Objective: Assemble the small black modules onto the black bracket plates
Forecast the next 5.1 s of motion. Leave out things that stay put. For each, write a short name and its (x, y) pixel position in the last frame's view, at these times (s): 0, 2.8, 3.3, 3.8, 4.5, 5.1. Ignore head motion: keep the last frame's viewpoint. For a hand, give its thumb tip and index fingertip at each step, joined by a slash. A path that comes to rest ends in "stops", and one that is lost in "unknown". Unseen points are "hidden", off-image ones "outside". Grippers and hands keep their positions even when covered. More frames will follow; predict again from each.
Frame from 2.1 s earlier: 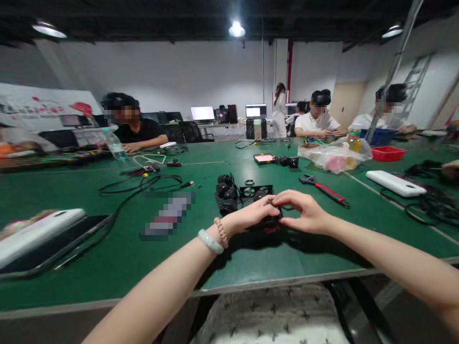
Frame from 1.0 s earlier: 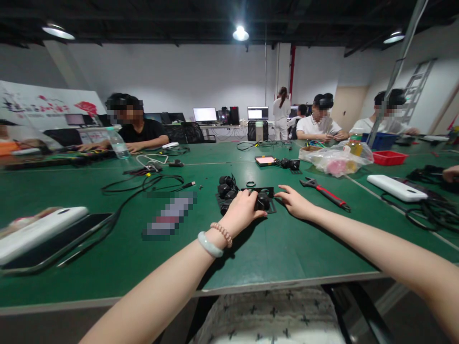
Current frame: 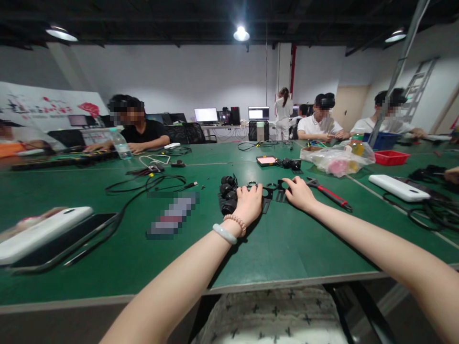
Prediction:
black module with bracket plate: (261, 201) (271, 191) (271, 191) hidden hidden hidden
black module with bracket plate: hidden (235, 143) (261, 234) (275, 237) (280, 236) (278, 216)
left hand: (258, 199)/(263, 185) (239, 146)/(237, 136) (263, 248)/(271, 231) (286, 253)/(274, 232) (290, 249)/(275, 230) (285, 231)/(278, 208)

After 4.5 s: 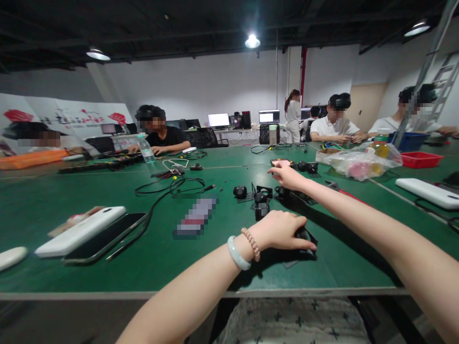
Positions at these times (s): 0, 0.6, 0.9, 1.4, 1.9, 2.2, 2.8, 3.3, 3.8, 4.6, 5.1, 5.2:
black module with bracket plate: (306, 239) (302, 218) (302, 216) (303, 219) (301, 218) (300, 216) stops
left hand: (318, 253)/(299, 232) (310, 234)/(301, 210) (314, 229)/(299, 208) (306, 228)/(297, 213) (301, 226)/(296, 216) (299, 226)/(299, 215) (299, 224)/(297, 209) (304, 223)/(298, 208) (310, 225)/(305, 204) (305, 224)/(301, 205) stops
right hand: (275, 178)/(270, 175) (319, 230)/(304, 208) (317, 232)/(300, 208) (316, 232)/(300, 207) (314, 233)/(299, 211) (310, 232)/(296, 204) (309, 235)/(297, 207) (307, 234)/(297, 206) (304, 228)/(295, 199) (313, 221)/(307, 206) (309, 229)/(302, 211) (309, 226)/(305, 212)

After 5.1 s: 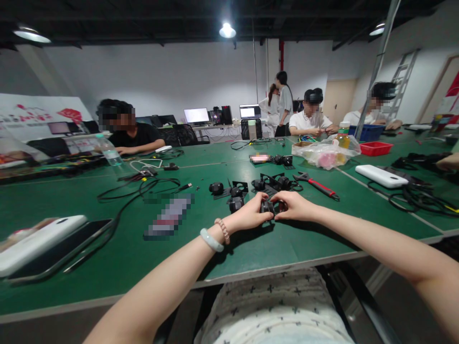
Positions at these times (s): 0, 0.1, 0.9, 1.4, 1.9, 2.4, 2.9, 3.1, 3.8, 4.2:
right hand: (277, 219)/(271, 204) (278, 217)/(275, 205) (273, 217)/(269, 204) (273, 217)/(269, 203) (273, 217)/(271, 205) (275, 217)/(270, 205) (273, 209)/(271, 203) (272, 205)/(271, 207) (271, 199)/(271, 208) (270, 199)/(269, 206)

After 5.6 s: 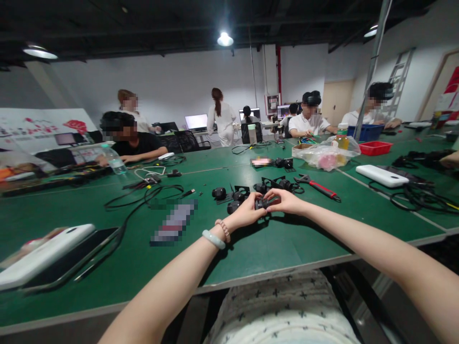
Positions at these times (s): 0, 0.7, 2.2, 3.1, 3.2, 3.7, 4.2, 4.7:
right hand: (268, 211)/(265, 200) (268, 213)/(264, 201) (265, 198)/(268, 207) (267, 207)/(263, 202) (269, 211)/(264, 203) stops

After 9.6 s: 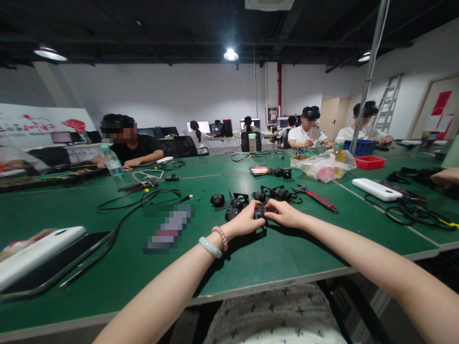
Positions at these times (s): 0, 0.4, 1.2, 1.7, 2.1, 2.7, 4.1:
right hand: (266, 216)/(265, 212) (266, 216)/(265, 214) (268, 225)/(265, 216) (269, 227)/(270, 223) (269, 228)/(270, 226) (269, 227)/(270, 228) (317, 193)/(315, 189)

